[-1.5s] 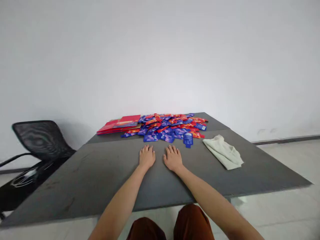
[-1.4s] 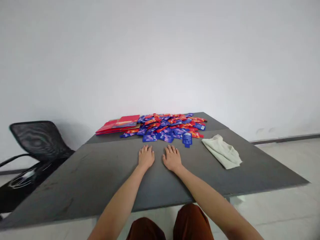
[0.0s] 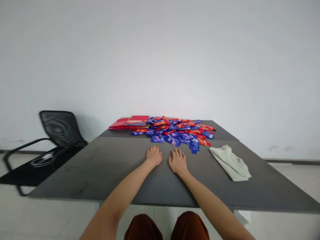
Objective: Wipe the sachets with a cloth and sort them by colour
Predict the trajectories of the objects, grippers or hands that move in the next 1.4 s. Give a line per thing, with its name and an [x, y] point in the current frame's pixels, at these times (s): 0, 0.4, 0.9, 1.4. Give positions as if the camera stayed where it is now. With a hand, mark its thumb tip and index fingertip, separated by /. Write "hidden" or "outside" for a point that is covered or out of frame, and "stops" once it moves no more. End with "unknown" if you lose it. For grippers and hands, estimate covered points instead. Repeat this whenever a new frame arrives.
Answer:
left hand: [161, 151]/[158, 147] [147, 133]/[148, 133] [147, 121]/[141, 121] [144, 121]/[142, 121]

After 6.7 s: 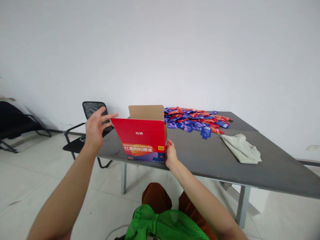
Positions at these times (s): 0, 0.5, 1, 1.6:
red printed cardboard box: [143, 137] [148, 138] [148, 134] [138, 118]
left hand: [95, 114]/[107, 111] [141, 136]/[145, 120] [128, 143]/[135, 142] [124, 115]/[127, 116]

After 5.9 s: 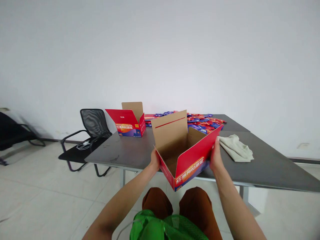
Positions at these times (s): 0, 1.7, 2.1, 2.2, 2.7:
red printed cardboard box: [183, 153] [111, 140] [116, 135] [118, 133] [123, 128]
left hand: [157, 144]/[163, 145] [104, 155]/[79, 151] unknown
right hand: [219, 138]/[205, 140] [132, 146]/[129, 143] [145, 148]/[143, 147] [158, 152]/[155, 151] [183, 151]/[181, 150]

